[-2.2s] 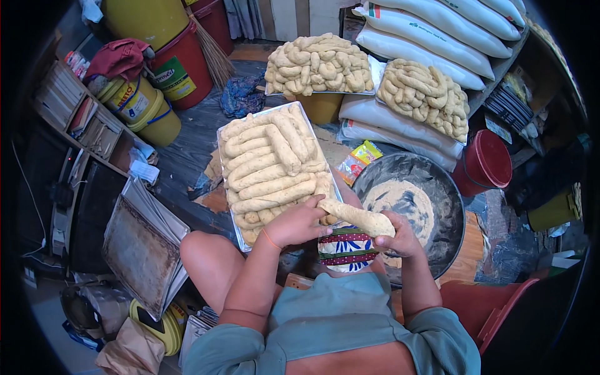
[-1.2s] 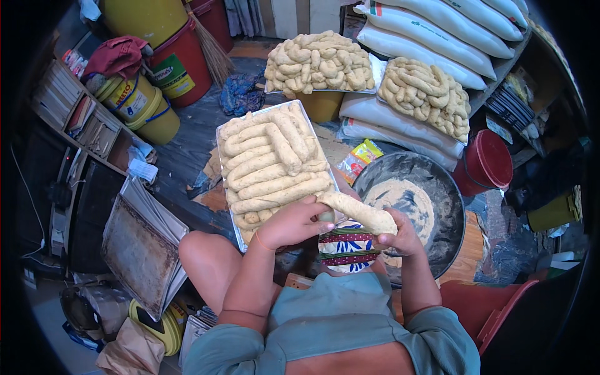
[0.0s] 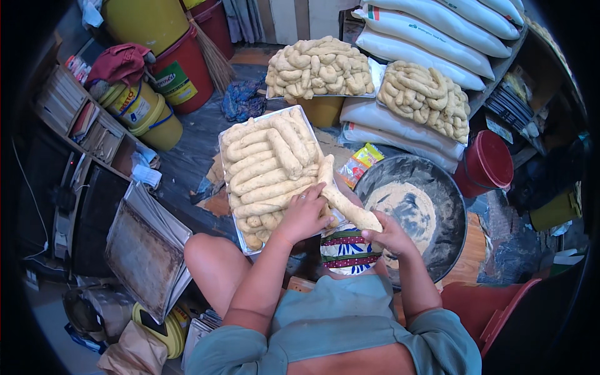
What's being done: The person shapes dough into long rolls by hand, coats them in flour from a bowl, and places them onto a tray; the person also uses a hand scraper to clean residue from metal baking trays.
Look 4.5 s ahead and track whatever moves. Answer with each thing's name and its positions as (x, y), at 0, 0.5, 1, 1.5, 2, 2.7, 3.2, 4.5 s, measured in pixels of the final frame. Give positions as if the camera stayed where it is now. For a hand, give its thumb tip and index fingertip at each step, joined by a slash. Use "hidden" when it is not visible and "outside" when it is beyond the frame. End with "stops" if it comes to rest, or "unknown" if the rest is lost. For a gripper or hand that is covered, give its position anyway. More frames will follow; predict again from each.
long dough roll: (345, 204) (350, 173) (336, 191) (312, 180) (314, 184) (318, 187) hidden (308, 182)
long dough roll: (284, 153) (284, 153) (284, 153) (281, 152) (278, 147) (277, 145) (288, 172) (275, 168)
left hand: (330, 221)/(323, 204) (332, 189)/(322, 170) (328, 212)/(319, 199) (281, 151)/(267, 146) (264, 128)/(260, 127) (312, 169)/(310, 164) (260, 161)/(276, 153) (252, 150)/(255, 142)
right hand: (362, 234)/(359, 221) (364, 207)/(361, 193) (350, 215)/(352, 205) (322, 175)/(323, 165) (319, 181)/(314, 168) (335, 191)/(330, 173) (298, 166)/(286, 143) (308, 173)/(307, 166)

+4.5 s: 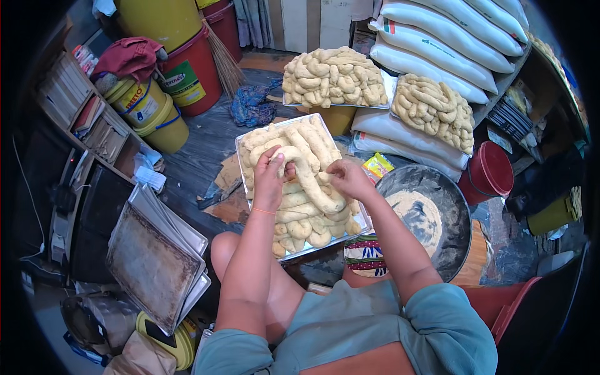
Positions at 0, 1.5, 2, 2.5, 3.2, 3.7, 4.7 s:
long dough roll: (332, 189) (331, 140) (363, 194) (350, 204) (290, 190) stops
long dough roll: (306, 175) (298, 176) (303, 160) (304, 154) (305, 160) stops
left hand: (281, 156)/(281, 148) (272, 144)/(274, 144) (315, 164)/(300, 150) (317, 170)/(317, 160) (287, 178)/(283, 173) (297, 185)/(290, 166) (299, 195)/(293, 173)
right hand: (332, 180)/(330, 173) (339, 134)/(338, 120) (358, 181)/(348, 171) (334, 185)/(324, 177) (307, 194)/(307, 178) (293, 206)/(300, 184) (301, 194)/(305, 182)

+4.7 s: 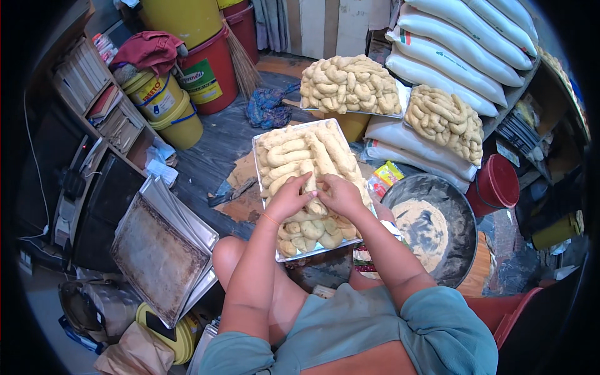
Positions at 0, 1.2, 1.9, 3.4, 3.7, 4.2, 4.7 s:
left hand: (314, 195)/(310, 174) (310, 188)/(305, 174) (325, 185)/(312, 162) (325, 242)/(304, 222) (289, 260)/(267, 239) (208, 332)/(196, 329) (219, 321)/(208, 313)
right hand: (317, 194)/(321, 183) (313, 208)/(319, 188) (329, 220)/(331, 192) (333, 244)/(334, 215) (337, 245)/(335, 218) (324, 245)/(319, 223) (329, 246)/(323, 229)

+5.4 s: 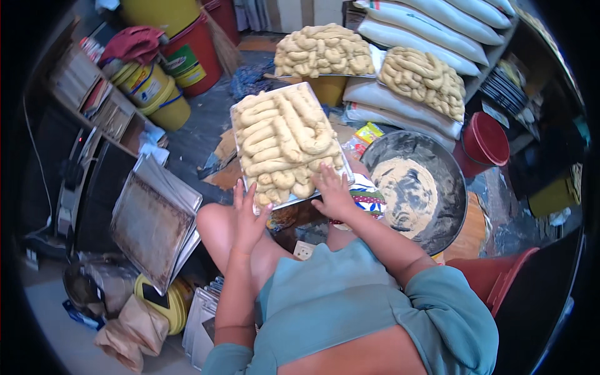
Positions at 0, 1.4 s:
left hand: (272, 207)/(256, 187) (295, 224)/(288, 203)

